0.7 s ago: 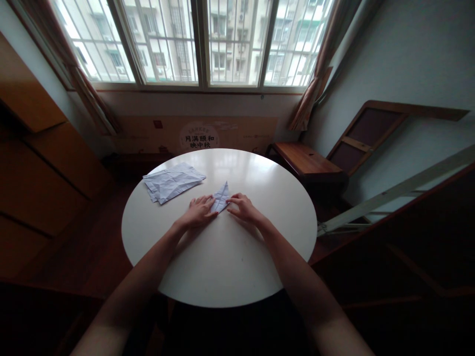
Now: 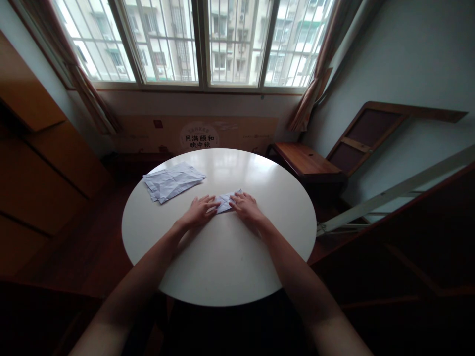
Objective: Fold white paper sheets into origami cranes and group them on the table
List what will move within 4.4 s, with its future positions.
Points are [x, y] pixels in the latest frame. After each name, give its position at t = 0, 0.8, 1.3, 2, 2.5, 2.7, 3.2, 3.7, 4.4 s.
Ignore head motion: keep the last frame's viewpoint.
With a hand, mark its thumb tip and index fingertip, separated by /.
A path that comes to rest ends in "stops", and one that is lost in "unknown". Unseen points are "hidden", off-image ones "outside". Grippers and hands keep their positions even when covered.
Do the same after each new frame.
left hand: [217, 211]/[221, 203] [211, 207]/[214, 209] [211, 205]/[216, 193] [222, 213]/[222, 200] [217, 210]/[213, 197] [215, 208]/[213, 195] unknown
right hand: [230, 204]/[229, 197] [241, 199]/[242, 196] [239, 201]/[242, 195] [238, 199]/[235, 193] [234, 204]/[235, 195] stops

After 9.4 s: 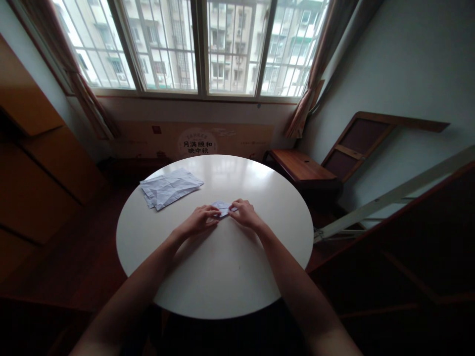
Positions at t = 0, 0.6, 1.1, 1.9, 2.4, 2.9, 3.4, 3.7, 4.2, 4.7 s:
right hand: [229, 213]/[229, 210] [229, 213]/[229, 210] [230, 210]/[229, 208] [223, 215]/[221, 210] [220, 219]/[219, 218] stops

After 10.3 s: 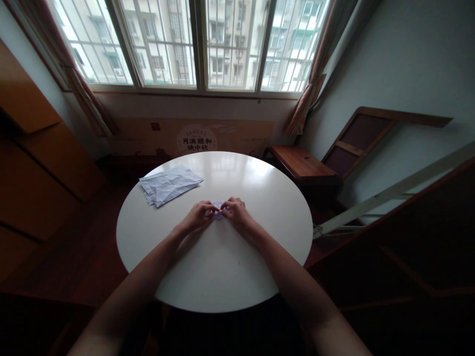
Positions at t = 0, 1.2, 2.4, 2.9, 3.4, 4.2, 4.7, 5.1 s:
left hand: [213, 214]/[219, 214] [217, 215]/[218, 217] [219, 222]/[219, 220] [216, 215]/[217, 214] [216, 216]/[219, 216] [218, 221]/[220, 218] [217, 217]/[220, 218] [213, 209]/[215, 210]
right hand: [222, 212]/[220, 210] [222, 216]/[220, 215] [218, 221]/[218, 218] [220, 214]/[218, 214] [225, 215]/[217, 216] [225, 218]/[221, 215] stops

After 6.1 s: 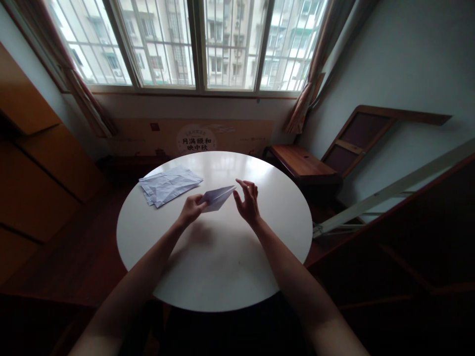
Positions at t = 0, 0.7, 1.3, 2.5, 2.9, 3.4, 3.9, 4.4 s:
partly folded white paper crane: [216, 199] [218, 206] [218, 212] [221, 209] stops
left hand: [209, 202]/[208, 204] [210, 208]/[211, 207] [213, 212]/[214, 200] [219, 221]/[219, 217] [218, 217]/[216, 220] [217, 211]/[214, 215] [213, 211]/[217, 212] [214, 213]/[218, 216]
right hand: [234, 192]/[236, 180] [224, 209]/[222, 199] [226, 211]/[223, 205] [227, 210]/[225, 207] [219, 217]/[219, 215] [220, 211]/[220, 211] [223, 211]/[225, 209] [222, 212]/[217, 212]

